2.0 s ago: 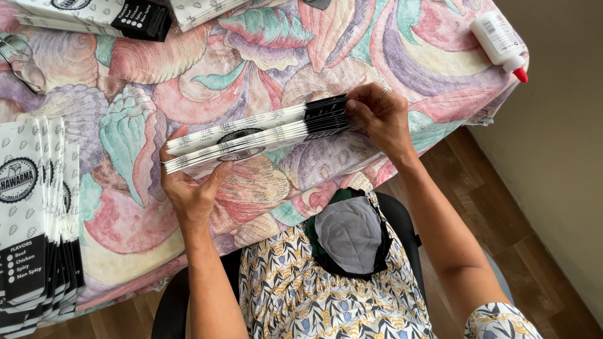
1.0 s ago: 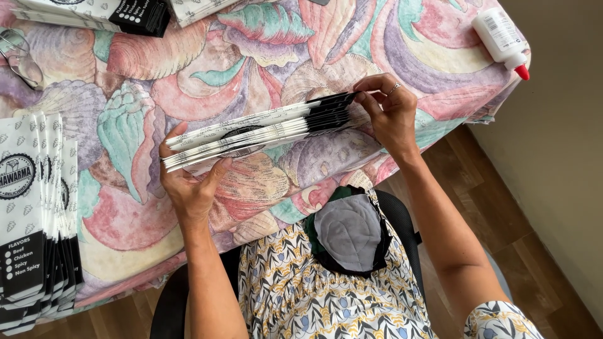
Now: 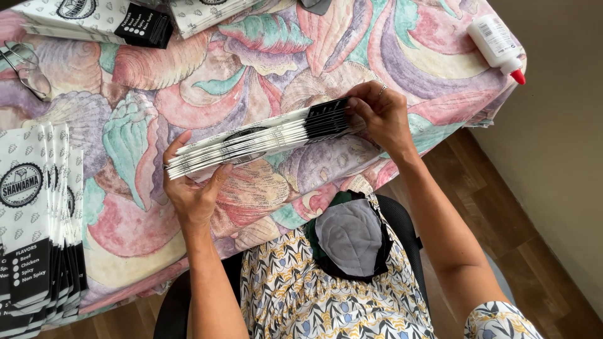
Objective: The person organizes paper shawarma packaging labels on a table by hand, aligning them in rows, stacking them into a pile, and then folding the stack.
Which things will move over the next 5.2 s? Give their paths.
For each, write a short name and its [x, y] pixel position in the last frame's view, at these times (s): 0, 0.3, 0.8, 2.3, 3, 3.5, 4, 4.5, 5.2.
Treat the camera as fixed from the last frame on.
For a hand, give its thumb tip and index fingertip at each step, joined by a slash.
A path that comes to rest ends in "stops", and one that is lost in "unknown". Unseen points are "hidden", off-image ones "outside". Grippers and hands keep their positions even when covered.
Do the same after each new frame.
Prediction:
aligned stack of shawarma wrappers: [258, 138] [259, 138] [260, 139] [256, 148] [254, 149] [253, 179] [300, 321] [315, 320] [325, 305]
left hand: [228, 165]/[184, 135] [234, 163]/[191, 137] [234, 165]/[194, 144] [227, 166]/[191, 139] [225, 166]/[198, 143] [218, 197]/[183, 175] outside/[303, 293] [297, 301]/[316, 284] [323, 292]/[322, 267]
right hand: [347, 102]/[344, 96] [340, 109]/[344, 95] [351, 106]/[352, 98] [329, 139]/[332, 92] [322, 136]/[324, 113] [349, 156]/[349, 146] [320, 313]/[314, 293] [325, 330]/[305, 307] [322, 297]/[330, 284]

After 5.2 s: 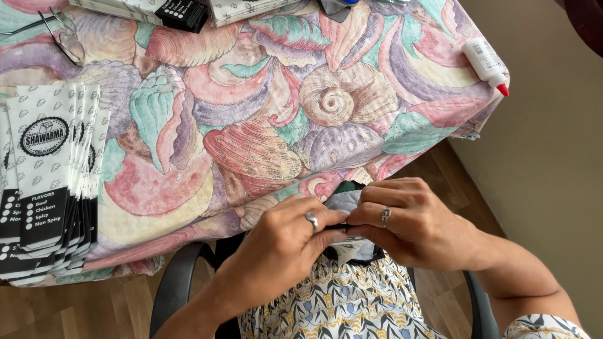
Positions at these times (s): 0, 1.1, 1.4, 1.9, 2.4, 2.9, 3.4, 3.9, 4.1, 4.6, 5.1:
aligned stack of shawarma wrappers: [347, 243] [339, 226] [349, 264] [318, 251] [320, 224] [303, 240] [324, 217] [264, 143] [262, 142] [225, 107] outside
left hand: [343, 237]/[344, 215] [331, 210]/[314, 229] [354, 276]/[353, 269] [302, 233]/[309, 236] [329, 244]/[321, 219] [298, 222]/[287, 224] [327, 255]/[308, 187] [206, 155]/[180, 132] [225, 155]/[208, 132] [94, 145]/[79, 127] [54, 184]/[26, 160]
right hand: [349, 229]/[353, 223] [346, 220]/[353, 217] [360, 279]/[362, 273] [400, 211]/[391, 220] [341, 226]/[339, 219] [372, 190]/[375, 195] [353, 196]/[342, 177] [330, 126]/[332, 105] [325, 131]/[324, 112] [300, 89]/[301, 81] outside

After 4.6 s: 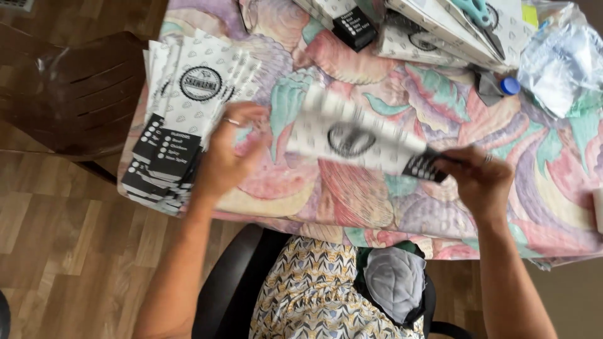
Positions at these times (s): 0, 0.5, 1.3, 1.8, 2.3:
aligned stack of shawarma wrappers: [363, 139] outside outside outside hidden
loose pile of shawarma wrappers: [187, 122] [189, 117] [206, 139] [246, 142] [254, 135]
single shawarma wrapper: hidden [205, 116] [295, 143] [372, 152] [414, 155]
left hand: [266, 133]/[265, 114] [197, 133]/[186, 102] [295, 160]/[270, 128] [349, 180]/[309, 135] [387, 222]/[393, 215]
right hand: [440, 160]/[446, 155] outside [295, 153]/[291, 129] [370, 179]/[368, 152] [426, 208]/[424, 206]

